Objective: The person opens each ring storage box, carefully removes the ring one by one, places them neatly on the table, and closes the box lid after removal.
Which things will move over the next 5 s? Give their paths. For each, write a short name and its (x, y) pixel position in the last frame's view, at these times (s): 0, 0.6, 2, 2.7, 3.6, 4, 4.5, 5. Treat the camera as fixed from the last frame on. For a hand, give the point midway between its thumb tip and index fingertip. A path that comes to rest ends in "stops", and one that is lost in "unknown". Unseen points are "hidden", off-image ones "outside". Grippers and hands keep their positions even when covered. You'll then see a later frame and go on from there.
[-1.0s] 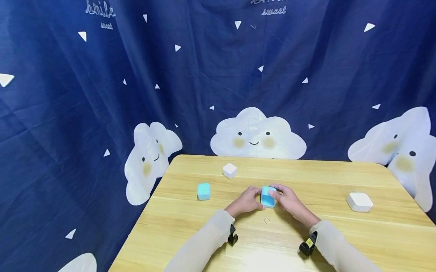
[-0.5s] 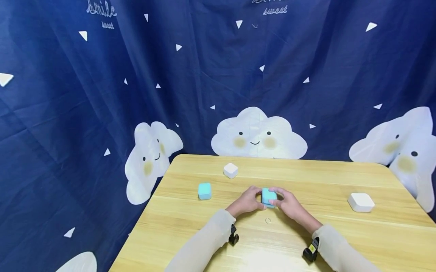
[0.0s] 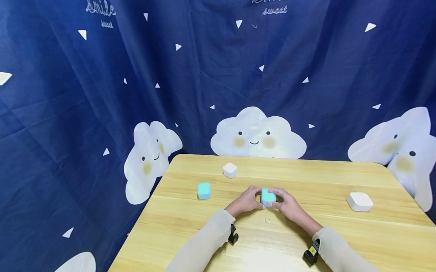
left hand: (265, 202) (265, 202) (293, 182) (317, 189) (351, 205) (352, 205) (357, 204) (356, 205)
right hand: (268, 198) (269, 195) (316, 186) (366, 189) (369, 198) (368, 199) stops

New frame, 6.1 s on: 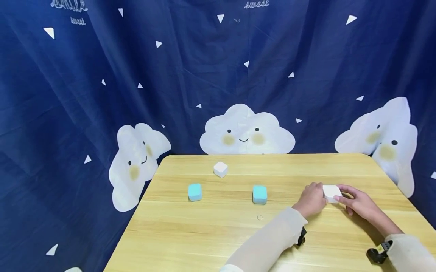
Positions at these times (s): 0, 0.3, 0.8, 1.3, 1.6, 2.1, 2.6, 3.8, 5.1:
white ring box: (332, 193) (327, 194) (318, 196) (312, 195) (306, 195) (302, 196) stops
left hand: (326, 195) (321, 196) (313, 197) (306, 198) (302, 197) (298, 198) (298, 199) (293, 195) (298, 199)
right hand: (336, 192) (331, 193) (322, 194) (315, 194) (310, 194) (306, 194) stops

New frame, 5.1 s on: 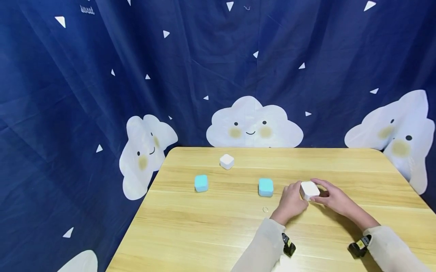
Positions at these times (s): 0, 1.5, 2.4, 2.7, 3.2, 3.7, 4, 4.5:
left hand: (305, 193) (300, 190) (311, 192) (308, 191) (300, 187) stops

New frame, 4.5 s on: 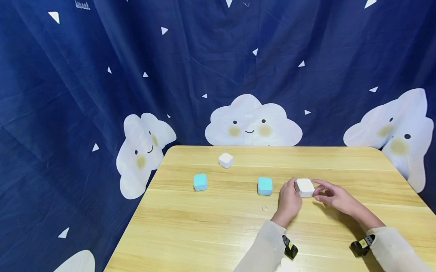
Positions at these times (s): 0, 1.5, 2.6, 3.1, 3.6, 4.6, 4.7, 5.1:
right hand: (315, 189) (307, 186) (307, 176) (308, 174) (312, 176) (306, 188) stops

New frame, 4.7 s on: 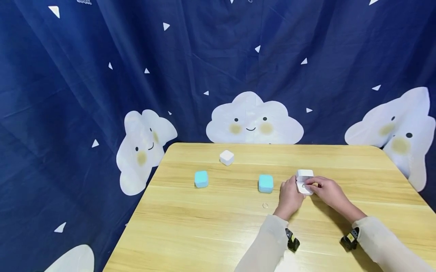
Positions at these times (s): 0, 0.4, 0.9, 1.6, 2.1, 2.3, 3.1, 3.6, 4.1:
dark metal ring: (305, 186) (305, 186) (305, 186) (307, 185) (311, 190) (310, 194) (309, 207) stops
right hand: (307, 186) (307, 186) (307, 185) (308, 183) (313, 190) (312, 196) (308, 206) (309, 207) (310, 200)

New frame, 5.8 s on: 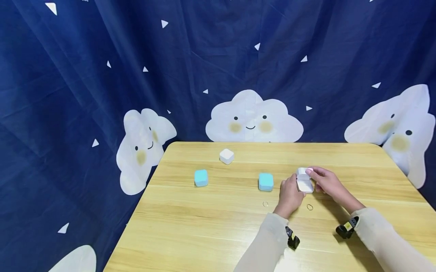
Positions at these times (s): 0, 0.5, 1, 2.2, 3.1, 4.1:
left hand: (302, 185) (302, 185) (303, 185) (303, 187) (303, 187) (298, 171)
right hand: (307, 170) (307, 172) (308, 174) (309, 182) (307, 185) (307, 171)

